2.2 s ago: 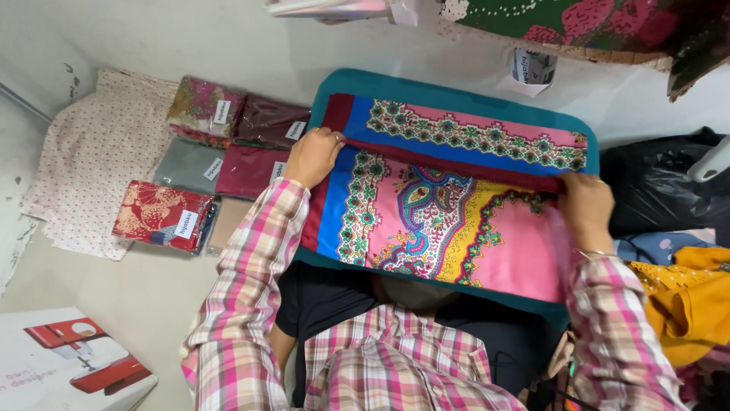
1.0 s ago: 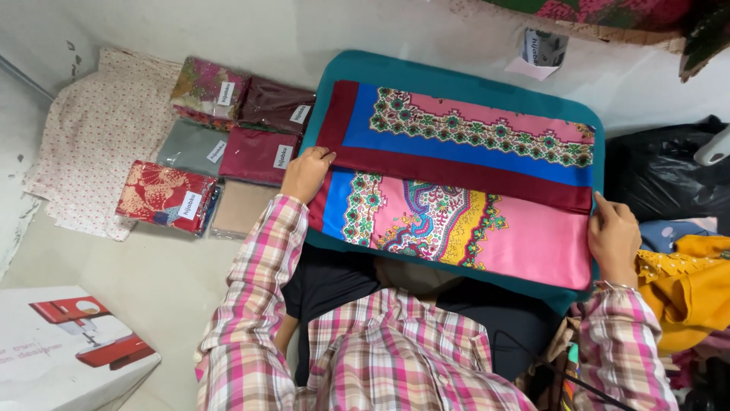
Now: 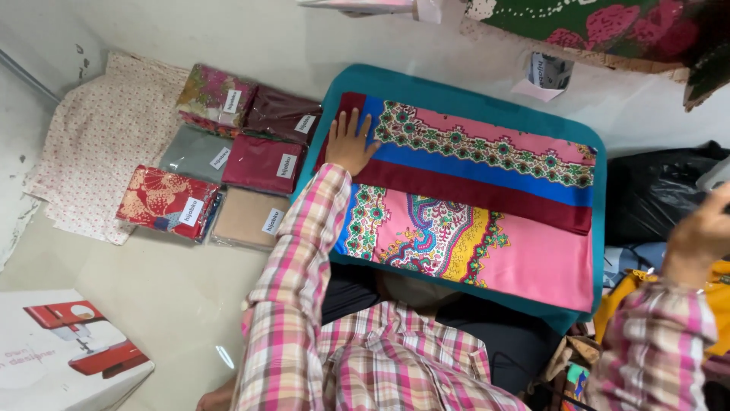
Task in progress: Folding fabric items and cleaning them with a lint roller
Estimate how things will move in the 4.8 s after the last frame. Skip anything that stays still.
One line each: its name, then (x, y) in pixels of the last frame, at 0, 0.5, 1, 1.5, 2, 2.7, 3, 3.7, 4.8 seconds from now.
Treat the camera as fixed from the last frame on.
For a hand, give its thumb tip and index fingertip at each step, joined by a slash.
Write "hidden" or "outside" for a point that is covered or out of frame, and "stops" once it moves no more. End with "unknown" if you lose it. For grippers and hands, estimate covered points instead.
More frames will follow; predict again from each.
pink paisley scarf with blue and maroon border: (459, 201) (453, 196) (462, 193) (465, 173) (464, 148) (467, 148) (476, 152) (457, 197) (459, 193)
left hand: (378, 141)/(366, 116) (329, 240)/(338, 232) (314, 231)/(322, 222) (318, 143)/(323, 137) (337, 86)/(341, 81) (339, 98)/(349, 90) (334, 95)/(336, 90) (328, 137)/(333, 125) (376, 167)/(369, 142)
right hand: outside/(711, 208) (558, 307)/(561, 285) (587, 300)/(580, 285) (634, 208)/(633, 202) (602, 144)/(600, 148) (606, 135)/(601, 137) (654, 155)/(652, 152) (603, 181)/(609, 179) (723, 187)/(727, 189)

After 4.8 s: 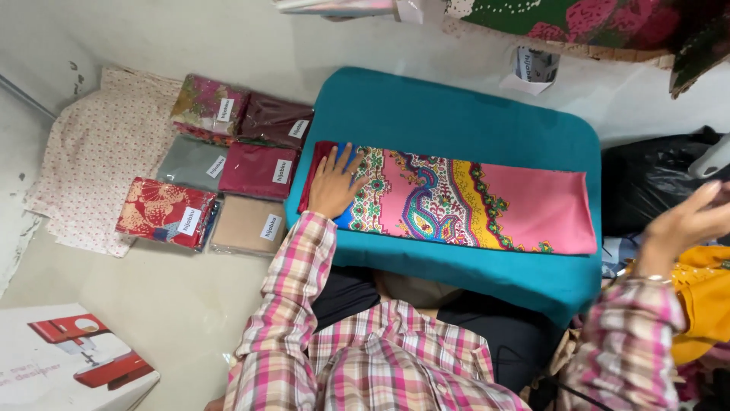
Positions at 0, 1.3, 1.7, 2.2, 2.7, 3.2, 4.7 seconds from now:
white lint roller with gray handle: (712, 160) hidden (642, 123) (371, 167) (439, 163) (517, 171) (578, 200)
left hand: (367, 178)/(360, 153) (358, 172)/(356, 150) (356, 173)/(353, 150) (345, 160)/(333, 134) (373, 176)/(364, 148) (373, 178)/(361, 148) (368, 176)/(355, 147)

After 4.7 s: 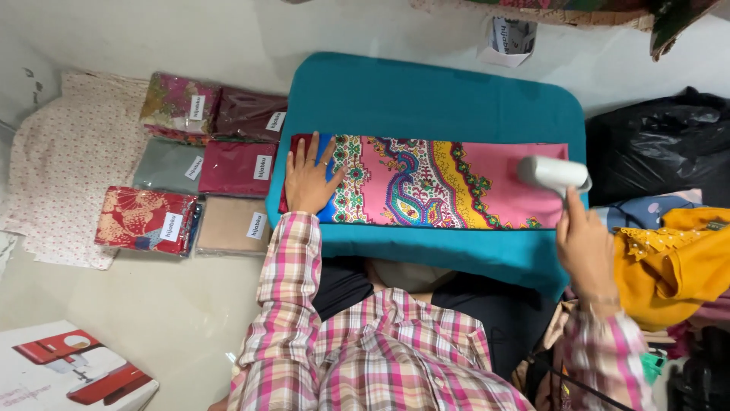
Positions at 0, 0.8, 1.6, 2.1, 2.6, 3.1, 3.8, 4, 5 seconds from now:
pink paisley scarf with blue and maroon border: (428, 183) (428, 183) (428, 187) (451, 132) (428, 174) stops
white lint roller with gray handle: (557, 179) (554, 211) (555, 113) (555, 113) (555, 113) (552, 122) (331, 148) (337, 154) (430, 162)
left hand: (347, 168)/(332, 140) (347, 167)/(333, 139) (309, 148)/(306, 136) (269, 94)/(274, 90) (298, 209)/(298, 203) (332, 193)/(320, 195) (311, 162)/(296, 135) (312, 161)/(299, 134) (354, 181)/(330, 145)
right hand: (565, 216)/(571, 187) (551, 256)/(561, 227) (540, 160)/(538, 148) (653, 137)/(655, 124) (572, 231)/(570, 221) (575, 160)/(593, 128) (377, 168)/(355, 150) (375, 184)/(358, 162) (444, 195)/(447, 170)

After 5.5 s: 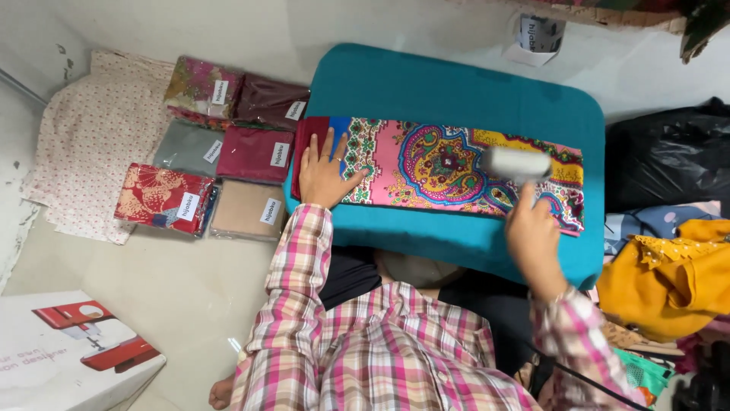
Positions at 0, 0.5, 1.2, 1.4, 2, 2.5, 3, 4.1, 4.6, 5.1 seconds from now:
white lint roller with gray handle: (518, 169) (560, 197) (566, 191) (473, 196) (574, 195) (572, 211) (576, 156) (586, 183) (602, 142) (606, 100)
left hand: (367, 174)/(344, 135) (369, 174)/(345, 134) (392, 165)/(381, 130) (435, 176)/(430, 148) (440, 190)/(427, 148) (438, 190)/(426, 150) (436, 189)/(426, 149) (320, 178)/(319, 173) (321, 126)/(318, 125) (325, 103)/(324, 101)
right hand: (518, 208)/(530, 184) (553, 240)/(569, 217) (584, 241)/(591, 210) (497, 232)/(491, 210) (576, 229)/(582, 212) (564, 250)/(575, 233) (565, 188)/(578, 171) (575, 233)/(578, 218) (599, 180)/(603, 173) (591, 144)/(596, 127)

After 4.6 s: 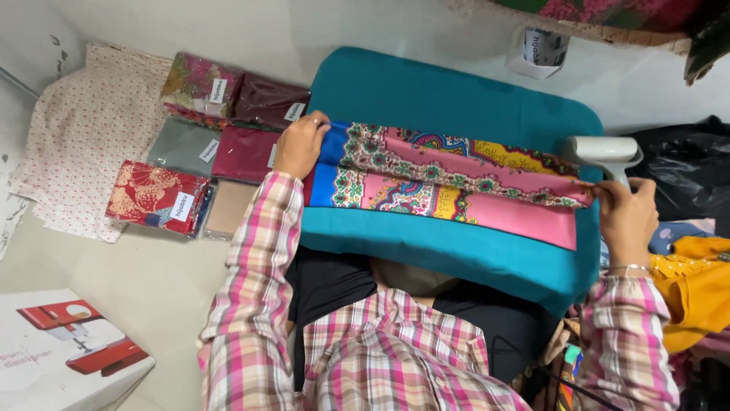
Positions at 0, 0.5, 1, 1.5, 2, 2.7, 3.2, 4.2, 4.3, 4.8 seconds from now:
pink paisley scarf with blue and maroon border: (447, 179) (445, 174) (435, 164) stops
white lint roller with gray handle: (605, 154) (611, 113) (470, 156) (374, 190) (377, 197) (466, 185) (528, 212) (571, 227) (567, 191) (542, 147)
left hand: (325, 128)/(322, 126) (330, 105)/(329, 103) (380, 151)/(380, 130) (324, 149)/(336, 129) (347, 155)/(346, 135) (360, 174)/(349, 140) (359, 172)/(348, 138) (363, 166)/(344, 141) (382, 151)/(367, 131) (407, 150)/(402, 124)
right hand: (600, 191)/(604, 184) (593, 155)/(598, 138) (495, 199)/(497, 173) (393, 234)/(381, 203) (380, 247)/(383, 203) (463, 224)/(471, 197) (525, 244)/(533, 226) (584, 264)/(592, 243) (573, 232)/(583, 206) (532, 181)/(541, 156)

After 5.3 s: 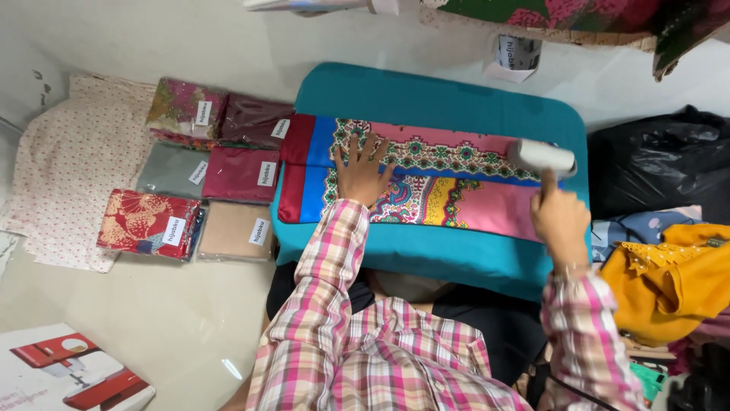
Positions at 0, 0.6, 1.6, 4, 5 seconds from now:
pink paisley scarf with blue and maroon border: (420, 175) (420, 175) (420, 175) (428, 181) (422, 194)
white lint roller with gray handle: (544, 161) (398, 153) (456, 156) hidden hidden
left hand: (392, 163)/(386, 139) (323, 139)/(322, 121) (360, 160)/(335, 132) (322, 127)/(325, 114) (302, 181)/(308, 175)
right hand: (538, 195)/(545, 173) (410, 191)/(407, 165) (453, 192)/(462, 167) unknown

